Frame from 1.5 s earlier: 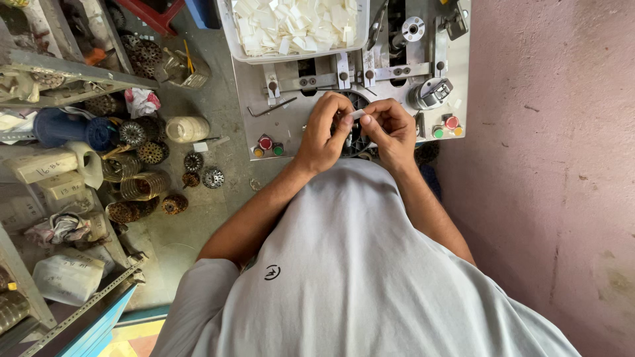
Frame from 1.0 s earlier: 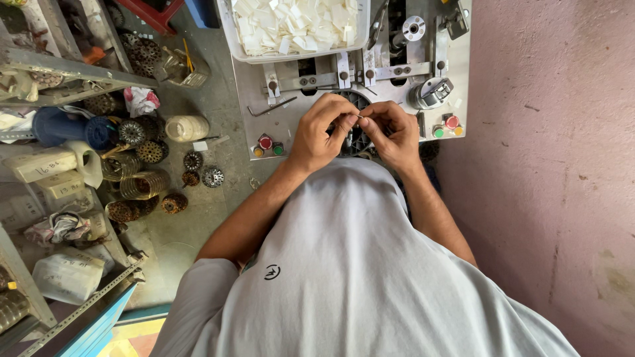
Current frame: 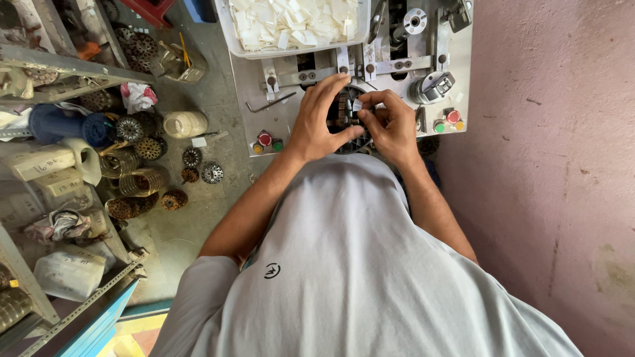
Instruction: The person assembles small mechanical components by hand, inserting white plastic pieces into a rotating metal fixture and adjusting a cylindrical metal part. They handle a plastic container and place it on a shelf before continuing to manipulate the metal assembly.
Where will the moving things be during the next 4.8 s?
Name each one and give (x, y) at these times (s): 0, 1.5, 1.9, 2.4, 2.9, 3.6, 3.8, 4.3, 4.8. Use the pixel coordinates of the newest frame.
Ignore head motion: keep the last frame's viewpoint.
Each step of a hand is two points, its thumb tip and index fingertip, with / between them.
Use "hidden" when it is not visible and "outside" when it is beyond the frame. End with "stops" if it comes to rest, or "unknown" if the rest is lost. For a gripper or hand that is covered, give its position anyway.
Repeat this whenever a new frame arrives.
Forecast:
slotted motor stator on a shaft: (346, 112) (345, 119) (345, 117) (348, 125) (351, 135) (351, 135) (351, 135) (346, 115) (342, 119)
small white plastic piece: (357, 104) (349, 118) (349, 106) hidden hidden hidden hidden hidden hidden
left hand: (360, 131)/(344, 81) (334, 120)/(329, 100) (334, 122)/(334, 117) (364, 135)/(365, 131) (350, 105)/(348, 99) (356, 117)/(354, 116) (349, 121)/(350, 121) (360, 153)/(344, 80) (360, 148)/(346, 93)
right hand: (362, 112)/(364, 100) (356, 121)/(359, 115) (359, 109)/(354, 105) (390, 93)/(360, 93) (358, 120)/(359, 116) (363, 116)/(370, 117) (360, 121)/(366, 119) (363, 109)/(366, 99) (353, 118)/(353, 111)

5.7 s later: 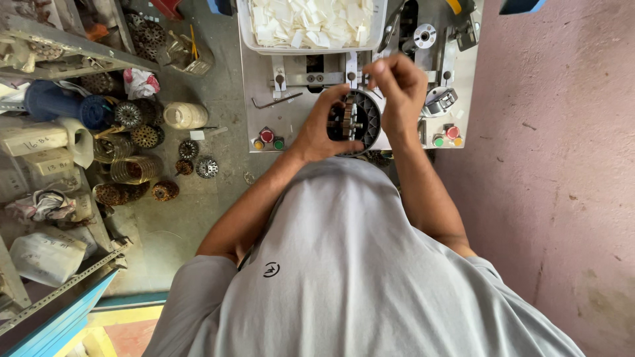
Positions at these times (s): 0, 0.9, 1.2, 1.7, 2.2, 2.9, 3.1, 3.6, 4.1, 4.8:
clear plastic tub of white pieces: (312, 18) (301, 35) (249, 100) (152, 254) (115, 313) (41, 307) outside outside outside outside
clear plastic lid marked 11-BS: hidden hidden hidden hidden (122, 181) (109, 273) (60, 246) outside outside outside
left hand: (362, 148)/(347, 89) (259, 80)/(251, 85) (223, 152)/(224, 153) (120, 269)/(119, 235) (89, 312)/(97, 279) (39, 287)/(62, 250) outside/(16, 229) outside outside outside
right hand: (375, 65)/(371, 72) (386, 33)/(380, 43) (345, 95)/(346, 66) (264, 212)/(234, 170) (186, 188)/(165, 181) (89, 204)/(85, 201) (58, 186)/(46, 160) outside outside outside

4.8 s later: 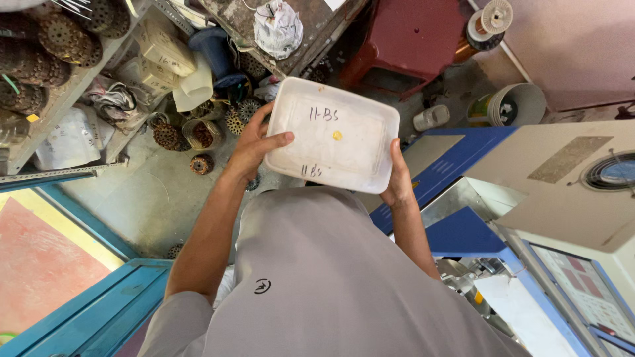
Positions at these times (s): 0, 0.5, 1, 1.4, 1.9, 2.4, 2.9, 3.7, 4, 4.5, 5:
clear plastic tub of white pieces: (332, 137) (376, 1) hidden hidden hidden hidden hidden hidden hidden hidden hidden
clear plastic lid marked 11-BS: (333, 134) outside hidden hidden hidden hidden hidden hidden hidden hidden hidden
slotted motor stator on a shaft: outside outside outside outside outside outside (418, 349) (429, 356) stops
grey ribbed plastic spool: outside outside outside outside outside outside (417, 343) (423, 345) stops
left hand: (294, 139)/(275, 103) (271, 142)/(270, 130) (249, 207)/(248, 195) (292, 269)/(296, 251) (360, 352)/(369, 337) (426, 341)/(411, 336) (409, 314)/(402, 318) outside outside outside outside
right hand: (397, 139)/(377, 131) (379, 9)/(368, 12) (313, 123)/(309, 119) (328, 236)/(325, 232) outside outside outside outside outside outside outside

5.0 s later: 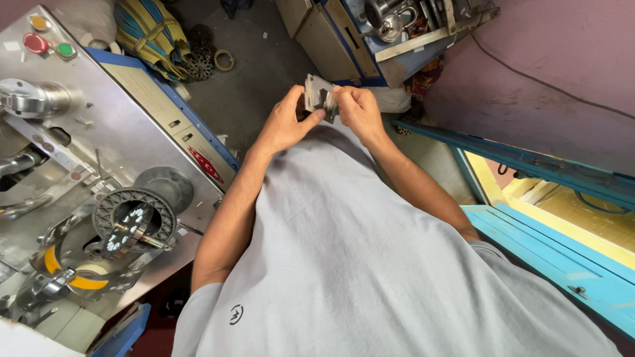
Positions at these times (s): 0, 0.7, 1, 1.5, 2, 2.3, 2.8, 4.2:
bunch of flat metal plates: (319, 96) (403, 72) (405, 68) (404, 67) (402, 64) (400, 65) hidden hidden
left hand: (322, 112)/(311, 96) (358, 95)/(348, 76) (386, 97)/(375, 89) (395, 74)/(384, 83) (397, 75)/(379, 89) (381, 90)/(367, 96) (303, 103)/(297, 106) (106, 266)/(110, 275)
right hand: (339, 87)/(344, 109) (408, 62)/(417, 71) (412, 61)/(421, 74) (408, 65)/(420, 63) (417, 55)/(437, 33) (408, 79)/(432, 54) (419, 91)/(431, 84) (120, 142)/(112, 135)

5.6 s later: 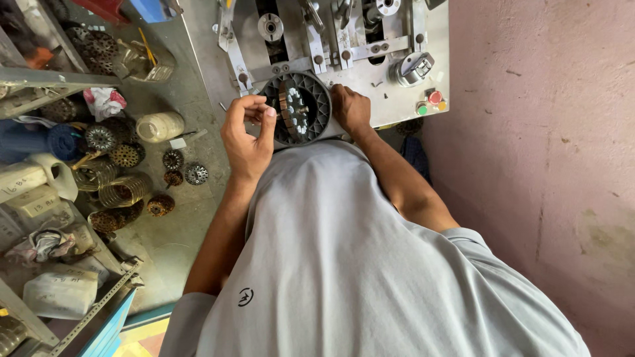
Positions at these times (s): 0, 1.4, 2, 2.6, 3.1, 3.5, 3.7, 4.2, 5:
cylindrical steel fixture: (413, 68) (428, 70) (420, 98) (363, 93) (370, 96) (373, 93) (375, 94) stops
left hand: (272, 108)/(263, 100) (387, 100)/(376, 79) (379, 94)/(373, 73) (367, 115)/(361, 78) (381, 109)/(373, 76) stops
right hand: (333, 94)/(334, 92) (429, 69)/(444, 57) (419, 102)/(433, 80) (356, 102)/(364, 77) (405, 120)/(392, 84) (402, 125)/(398, 107) (397, 113)/(389, 100) (392, 97)/(390, 88) (394, 96)/(388, 91)

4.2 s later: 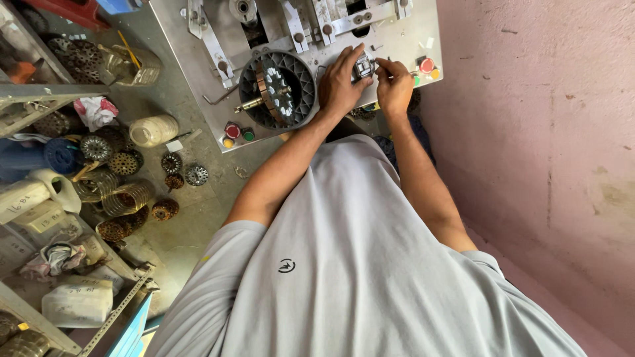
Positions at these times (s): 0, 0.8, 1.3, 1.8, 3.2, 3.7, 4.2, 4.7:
small hex key: (381, 66) hidden hidden (405, 102) (414, 132) (390, 69) (392, 67) (390, 60)
left hand: (371, 83)/(359, 43) (375, 84)/(362, 45) (371, 83)/(374, 42) (380, 77)/(364, 55) (380, 73)/(362, 53) (363, 52)/(355, 49) (371, 89)/(363, 48) (376, 86)/(364, 51)
right hand: (380, 69)/(378, 59) (382, 67)/(375, 63) (406, 38)/(399, 36) (409, 107)/(407, 103) (421, 141)/(418, 135) (390, 76)/(382, 63) (381, 77)/(376, 62) (397, 67)/(375, 63)

